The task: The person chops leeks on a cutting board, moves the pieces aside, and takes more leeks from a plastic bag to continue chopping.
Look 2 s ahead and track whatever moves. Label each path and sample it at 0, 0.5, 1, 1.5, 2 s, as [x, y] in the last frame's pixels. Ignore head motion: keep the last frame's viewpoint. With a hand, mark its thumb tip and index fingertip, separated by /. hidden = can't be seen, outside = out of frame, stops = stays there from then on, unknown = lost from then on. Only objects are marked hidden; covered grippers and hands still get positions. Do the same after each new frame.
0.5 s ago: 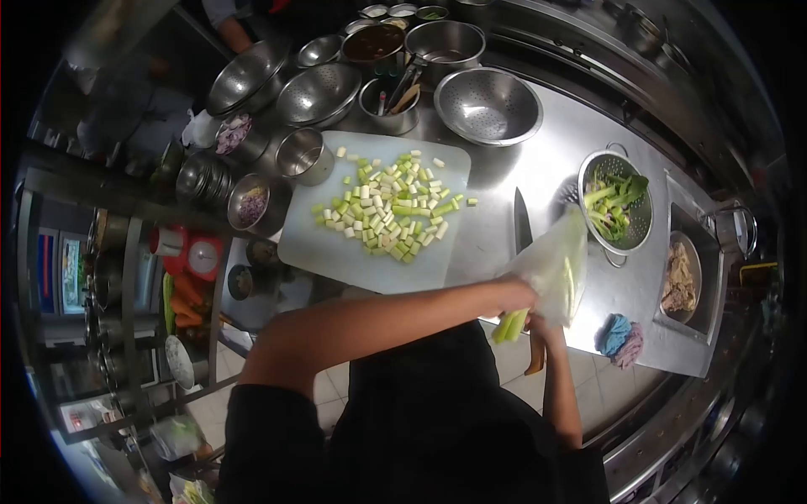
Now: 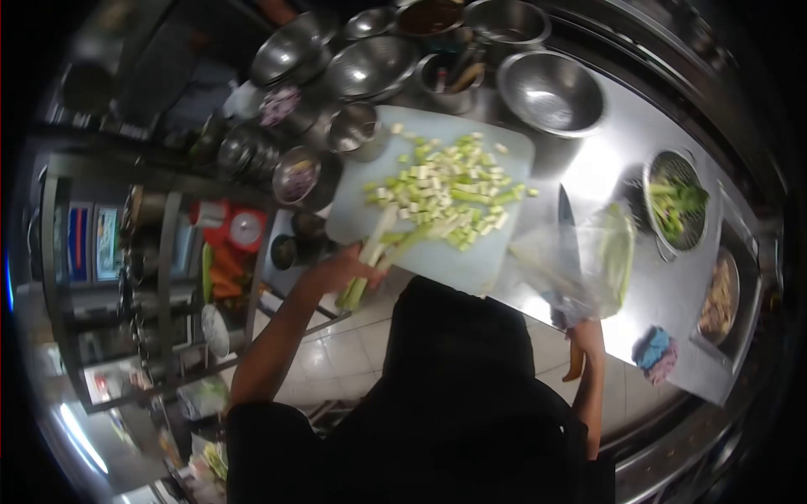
bunch of leek stalks: [376, 256] [354, 199] [360, 211] [349, 205] [349, 205]
clear plastic bag of leeks: [590, 262] [594, 257] [637, 257] stops
large knife with orange handle: [570, 271] [561, 287] [585, 288] [562, 283] [575, 272]
left hand: [380, 274]/[387, 256] [350, 223]/[340, 183] [372, 173]/[368, 169] [460, 203]/[475, 201] [528, 206]/[538, 200]
right hand: [571, 321]/[572, 316] [553, 302]/[556, 296] [578, 311]/[574, 309] [546, 302]/[554, 297] [564, 313]/[577, 301]

